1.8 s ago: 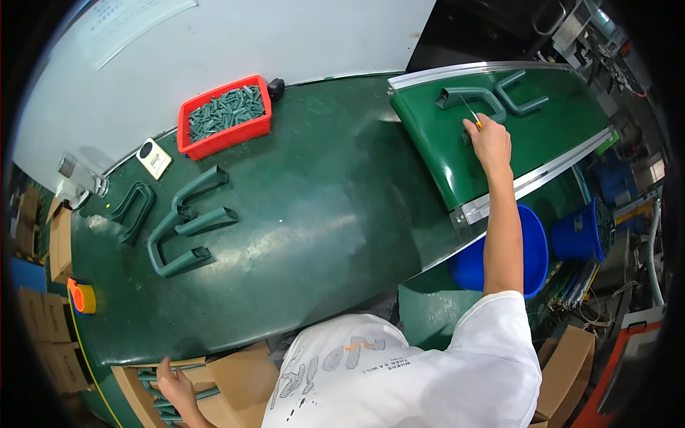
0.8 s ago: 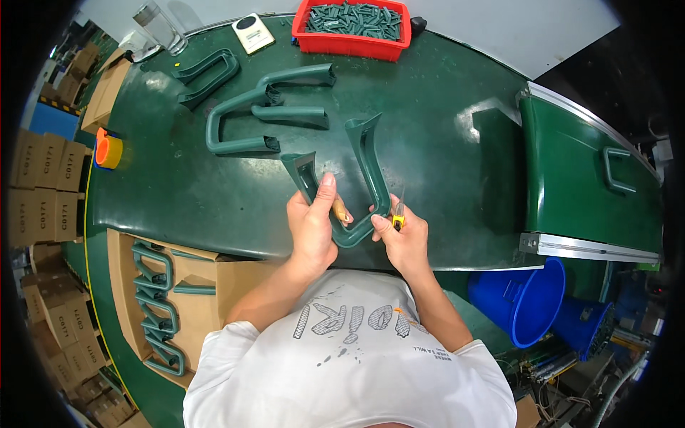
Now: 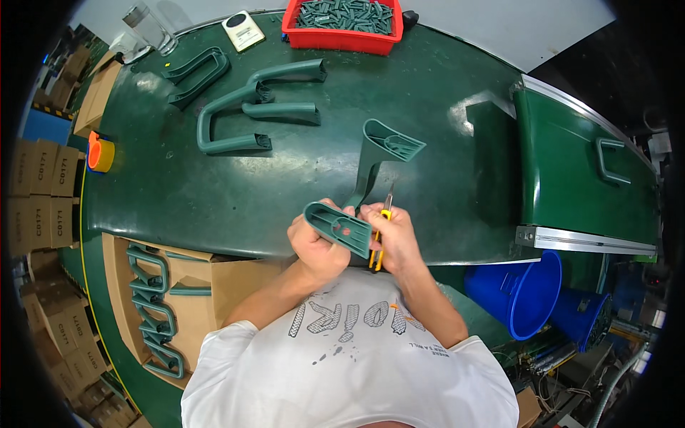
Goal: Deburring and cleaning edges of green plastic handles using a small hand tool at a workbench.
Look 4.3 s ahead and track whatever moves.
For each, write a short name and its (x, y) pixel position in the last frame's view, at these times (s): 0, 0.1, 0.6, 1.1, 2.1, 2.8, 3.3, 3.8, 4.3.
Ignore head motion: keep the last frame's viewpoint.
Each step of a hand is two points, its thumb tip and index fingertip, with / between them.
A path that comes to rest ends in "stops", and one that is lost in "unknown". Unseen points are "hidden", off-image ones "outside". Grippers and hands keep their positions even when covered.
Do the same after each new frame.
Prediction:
yellow deburring knife: (382, 223) (370, 234) (393, 159) (367, 270) (371, 222) (383, 239) (379, 238) (381, 220) hidden
green U-shaped plastic handle: (354, 203) (340, 191) (323, 226) (348, 225) (285, 150) (231, 157) (237, 162) (255, 161) (245, 156)
left hand: (347, 210)/(340, 222) (331, 197)/(328, 208) (280, 176)/(292, 198) (329, 202)/(329, 175) (332, 228)/(327, 205) (322, 234)/(314, 204) (324, 238)/(316, 207) (337, 254)/(333, 223) (328, 239)/(323, 207)
right hand: (365, 208)/(361, 215) (344, 228)/(342, 235) (370, 146)/(375, 125) (352, 231)/(346, 229) (371, 226)/(379, 219) (373, 240)/(377, 238) (368, 240)/(372, 236) (374, 220)/(368, 224) (361, 261)/(368, 269)

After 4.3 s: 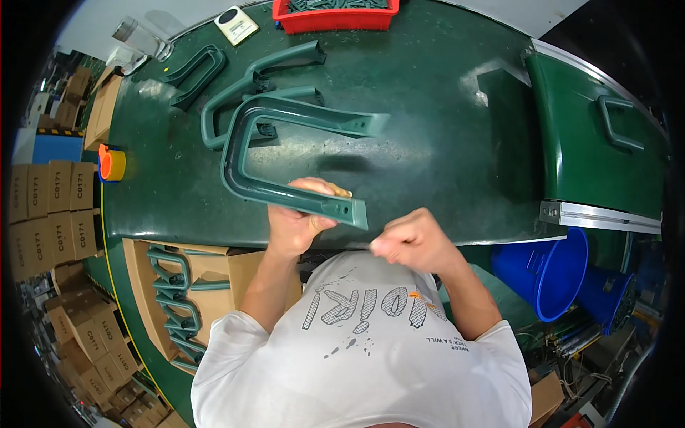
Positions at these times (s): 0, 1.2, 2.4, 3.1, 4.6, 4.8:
yellow deburring knife: hidden (417, 165) (433, 205) (436, 210) (416, 190) (417, 192)
green U-shaped plastic handle: (233, 148) (251, 149) (253, 158) (239, 140) (172, 270) (175, 275)
left hand: (336, 225)/(330, 192) (347, 245)/(344, 210) (333, 257)/(336, 224) (300, 196)/(309, 170) (219, 266)/(223, 278) (218, 258)/(223, 270)
right hand: (374, 246)/(384, 254) (414, 169)/(416, 164) (425, 171)/(415, 199) (431, 183)/(422, 206) (404, 167)/(400, 168) (406, 169)/(401, 169)

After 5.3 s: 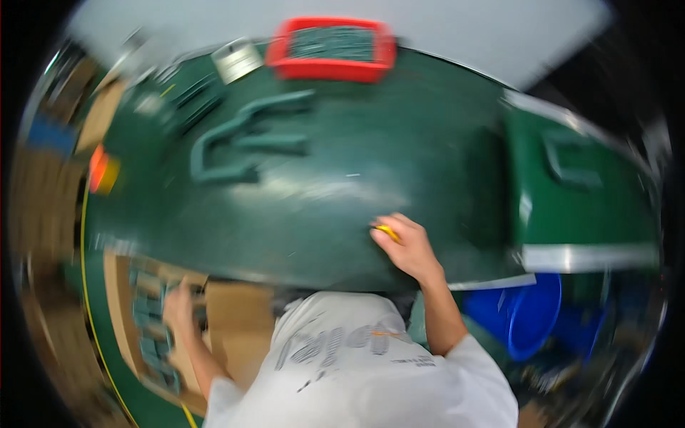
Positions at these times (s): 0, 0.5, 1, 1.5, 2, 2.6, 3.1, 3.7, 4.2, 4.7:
yellow deburring knife: (386, 230) (545, 163) (403, 249) (399, 234) (390, 227) (435, 292) (373, 231) (369, 243) (370, 241) (376, 258)
green U-shaped plastic handle: (553, 158) (549, 158) (377, 238) (352, 255) (358, 233) (311, 241) (339, 274) (245, 184) (255, 184) (203, 205)
left hand: (183, 280)/(187, 294) (244, 218)/(240, 246) (317, 204)/(335, 202) (320, 215)/(317, 223) (348, 247)/(338, 243) (275, 196)/(275, 202) (291, 219)/(296, 201) (318, 239)/(313, 219) (316, 248)/(315, 234) (315, 260)/(306, 234)
right hand: (381, 231)/(381, 220) (541, 167)/(548, 170) (385, 240)/(379, 223) (372, 225)/(378, 209) (366, 223)/(366, 231) (411, 264)/(405, 250) (347, 224)/(343, 220) (360, 246)/(369, 233) (359, 243)/(371, 235) (361, 259)/(368, 257)

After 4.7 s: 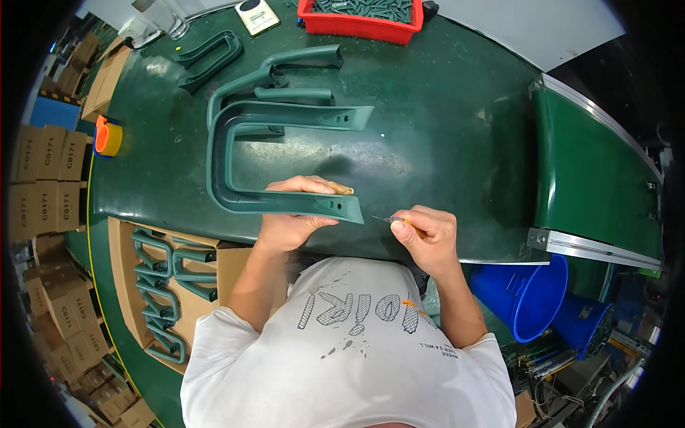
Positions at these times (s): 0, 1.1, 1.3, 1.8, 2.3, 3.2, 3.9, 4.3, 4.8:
yellow deburring knife: (405, 224) (388, 200) (385, 226) (378, 247) (399, 216) (398, 216) (412, 180) (409, 179) (415, 185)
green U-shaped plastic handle: (217, 158) (245, 165) (238, 151) (236, 152) (246, 140) (246, 141) (248, 152) stops
left hand: (341, 223)/(331, 194) (355, 254)/(352, 222) (344, 240)/(342, 208) (340, 226)/(335, 195) (338, 218)/(338, 184) (338, 220)/(338, 187) (344, 248)/(346, 214) (345, 254)/(348, 221) (345, 258)/(348, 222)
right hand: (390, 224)/(395, 223) (387, 201)/(385, 203) (390, 219)/(386, 238) (368, 254)/(380, 263) (387, 222)/(395, 206) (386, 219)/(396, 205) (405, 183)/(409, 174) stops

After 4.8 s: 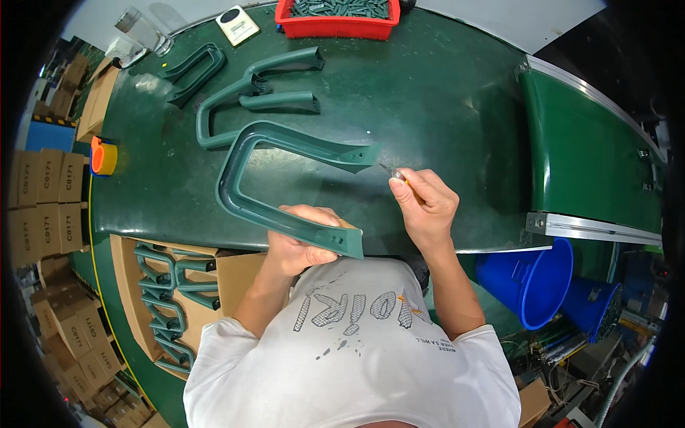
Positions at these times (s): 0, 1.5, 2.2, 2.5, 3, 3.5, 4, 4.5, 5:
yellow deburring knife: (402, 179) (401, 199) (426, 186) (424, 183) (425, 188) (413, 201) (389, 188) (397, 190) (396, 190)
green U-shaped plastic handle: (232, 164) (235, 176) (143, 321) (203, 312) (208, 307) (196, 333) stops
green U-shaped plastic handle: (202, 125) (202, 125) (202, 125) (202, 125) (202, 125) (204, 123) (346, 200) (359, 208) (369, 198)
left hand: (335, 257)/(336, 221) (331, 269)/(333, 238) (199, 313)/(200, 320) (208, 345)/(209, 344) (199, 325)/(195, 318) (239, 141)/(231, 121) (281, 177)/(299, 162) (319, 166)/(318, 174) (353, 180)/(343, 173)
right hand: (394, 180)/(399, 172) (392, 205)/(390, 226) (416, 143)/(409, 161) (415, 142)/(408, 159) (416, 146)/(408, 162) (399, 195)/(398, 190) (362, 182)/(364, 162) (371, 182)/(374, 166) (375, 175)/(375, 173)

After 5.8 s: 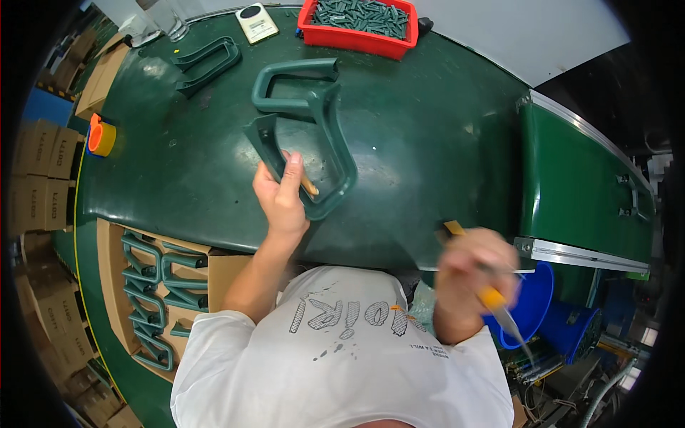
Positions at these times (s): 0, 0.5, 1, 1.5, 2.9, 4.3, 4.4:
yellow deburring knife: (484, 287) (388, 201) (396, 221) (394, 223) (378, 240) hidden hidden
green U-shaped plastic handle: (332, 203) (354, 245) (302, 197) (296, 141) (241, 137) stops
left hand: (299, 156)/(297, 163) (304, 176)/(317, 162) (358, 209)/(355, 180) (350, 220)/(346, 200) (339, 239)/(325, 197) (339, 225)/(324, 191) (336, 218)/(321, 186)
right hand: (469, 245)/(453, 244) (366, 191)/(362, 189) (373, 205)/(368, 211) (388, 224)/(390, 213) (374, 243)/(373, 237) (357, 267)/(363, 272) (354, 270)/(360, 273)

